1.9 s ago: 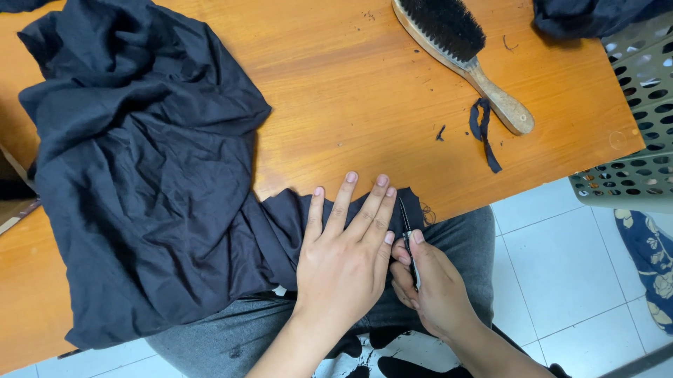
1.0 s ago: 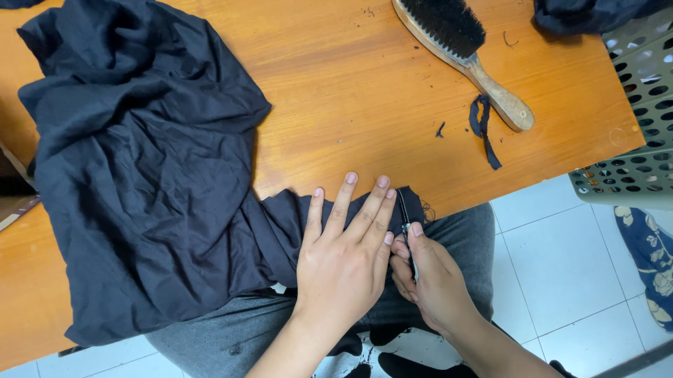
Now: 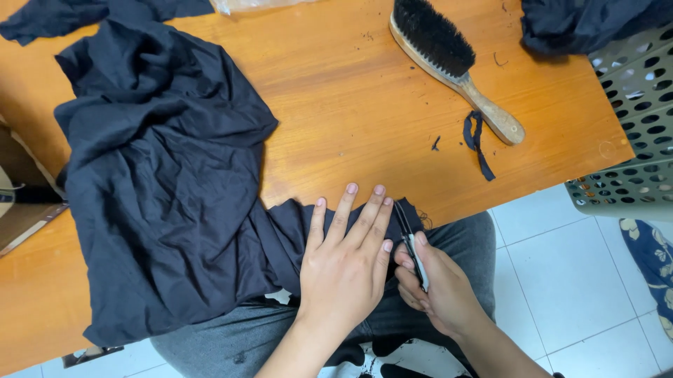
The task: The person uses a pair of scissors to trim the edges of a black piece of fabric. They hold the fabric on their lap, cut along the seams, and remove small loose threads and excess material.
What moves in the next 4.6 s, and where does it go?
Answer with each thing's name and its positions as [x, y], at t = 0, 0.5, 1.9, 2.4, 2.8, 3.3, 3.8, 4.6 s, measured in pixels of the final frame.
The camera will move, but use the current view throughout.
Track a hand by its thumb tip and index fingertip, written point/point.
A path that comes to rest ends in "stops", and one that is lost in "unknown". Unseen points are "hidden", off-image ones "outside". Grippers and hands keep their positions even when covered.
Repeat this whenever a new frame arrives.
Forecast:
large black fabric: [173, 194] [177, 205] [195, 162] [189, 148] [190, 152] [187, 150] [178, 153] [188, 155]
small thread scissors with white handle: [411, 245] [463, 247] outside [369, 8] [372, 1] outside outside [364, 13]
left hand: [386, 240]/[390, 199] [379, 243]/[387, 192] [299, 44]/[299, 41] [308, 43]/[306, 48] [303, 45]/[303, 50] [264, 29]/[276, 37] [258, 26]/[262, 34] [308, 42]/[314, 42]
right hand: [418, 231]/[404, 272] [416, 240]/[443, 253] [335, 14]/[351, 35] [328, 63]/[358, 38] [336, 51]/[361, 32] [355, 26]/[372, 14] [361, 16]/[392, 2] [321, 66]/[355, 47]

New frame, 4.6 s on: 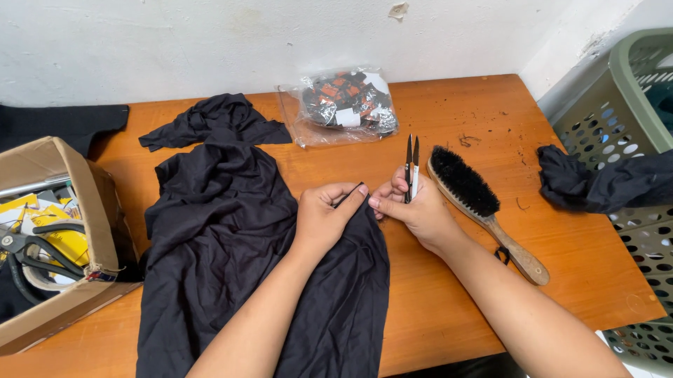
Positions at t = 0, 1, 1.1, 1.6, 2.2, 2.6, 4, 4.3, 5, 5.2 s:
small thread scissors with white handle: [412, 169] [419, 166] [422, 165] [426, 159] [380, 188] [374, 192] [372, 192] [372, 192] [393, 192] [393, 191]
left hand: [366, 185]/[370, 184] [359, 190]/[366, 192] [367, 194]/[371, 196] [367, 197]/[372, 199] [350, 182]/[352, 181] [355, 182]/[356, 178] [358, 182]/[359, 174] [358, 182]/[359, 175] [344, 180]/[346, 180] [346, 180]/[347, 182]
right hand: [372, 201]/[402, 191] [377, 192]/[405, 185] [379, 192]/[407, 184] [388, 179]/[412, 178] [383, 192]/[372, 209] [374, 203]/[376, 215] [375, 192]/[374, 217] [374, 193]/[372, 218] [368, 211]/[389, 205] [364, 220]/[390, 203]

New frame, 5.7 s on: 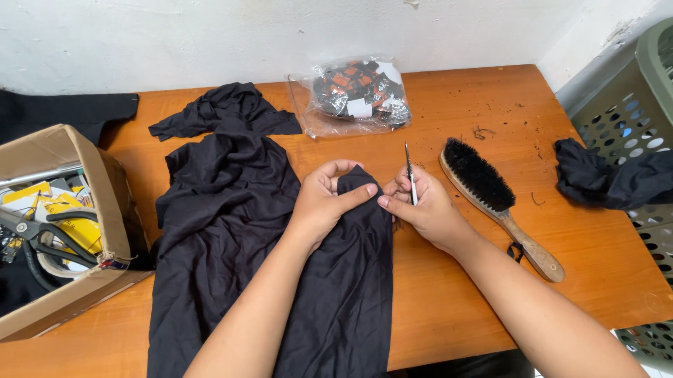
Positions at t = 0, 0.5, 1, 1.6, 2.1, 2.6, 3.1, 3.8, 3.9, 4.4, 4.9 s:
small thread scissors with white handle: [411, 176] [384, 183] [381, 182] [381, 183] [382, 183] [384, 183] [385, 187] [394, 197] stops
right hand: [381, 201]/[407, 189] [390, 188]/[388, 213] [387, 187]/[386, 217] [387, 186]/[389, 220] [385, 186]/[388, 220] [391, 185]/[391, 218] [390, 185]/[389, 218] [395, 182]/[397, 213] stops

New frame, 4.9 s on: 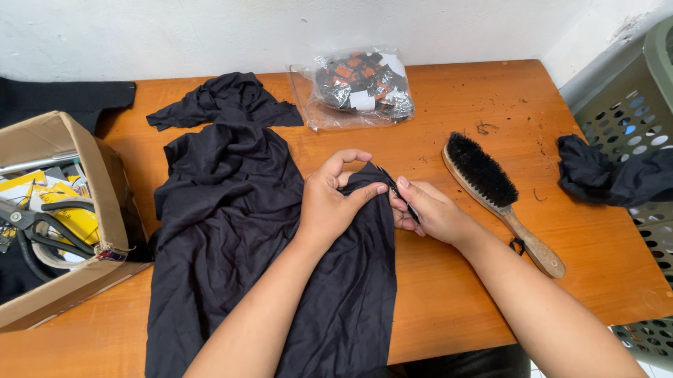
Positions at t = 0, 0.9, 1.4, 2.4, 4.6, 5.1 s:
large black fabric: [266, 250] [267, 250] [262, 250] [257, 251] outside outside
small thread scissors with white handle: [397, 191] [399, 190] [403, 185] [418, 168] [548, 375] outside
left hand: [386, 188]/[373, 158] [386, 187]/[373, 158] [367, 175]/[352, 150] [338, 151]/[327, 131] unknown
right hand: [399, 175]/[402, 211] [402, 172]/[403, 206] [376, 230]/[401, 201] [397, 202]/[412, 183] outside outside

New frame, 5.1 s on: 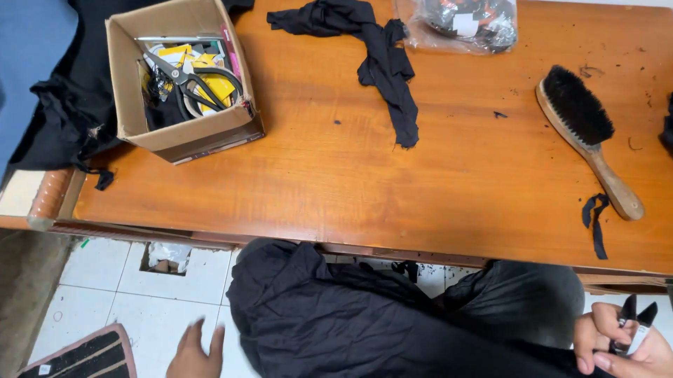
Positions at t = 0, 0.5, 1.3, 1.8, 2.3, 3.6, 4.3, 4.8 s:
large black fabric: [347, 325] [350, 335] [373, 184] [377, 155] [366, 169] [378, 183] [383, 182] [389, 179]
small thread scissors with white handle: [633, 329] [652, 358] [580, 335] [572, 329] [566, 325] [662, 326] [577, 333] [586, 328]
left hand: [222, 316]/[201, 306] [290, 247]/[287, 250] outside outside outside [492, 288]/[503, 281] [510, 295]/[511, 270] [523, 305]/[515, 287]
right hand: [594, 356]/[620, 345] [653, 358]/[648, 377] [546, 338]/[563, 338] unknown

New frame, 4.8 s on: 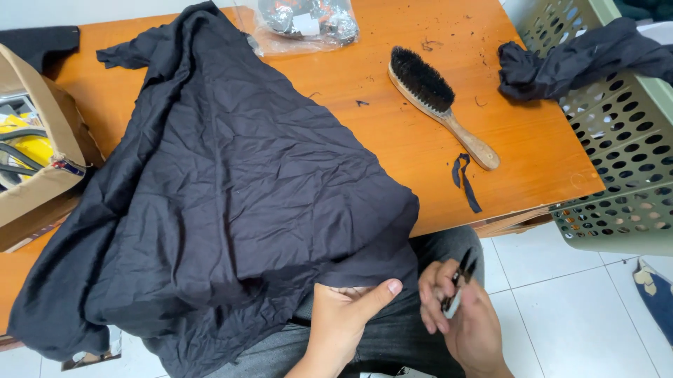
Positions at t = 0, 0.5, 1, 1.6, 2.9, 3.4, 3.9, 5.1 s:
small thread scissors with white handle: [459, 286] [409, 316] [403, 301] [442, 287] [435, 330] [434, 320] [431, 316] [435, 332]
left hand: [397, 283]/[390, 267] [385, 271]/[372, 275] [389, 270]/[383, 296] [389, 276]/[381, 283] [393, 286]/[379, 303] [392, 286]/[390, 294] [396, 289]/[378, 309] [398, 290]/[393, 294]
right hand: [454, 281]/[442, 295] [414, 301]/[399, 321] [408, 293]/[396, 322] [416, 292]/[408, 284] [402, 303]/[406, 294] [402, 295]/[407, 291] [409, 297]/[409, 298] [407, 302]/[413, 297]

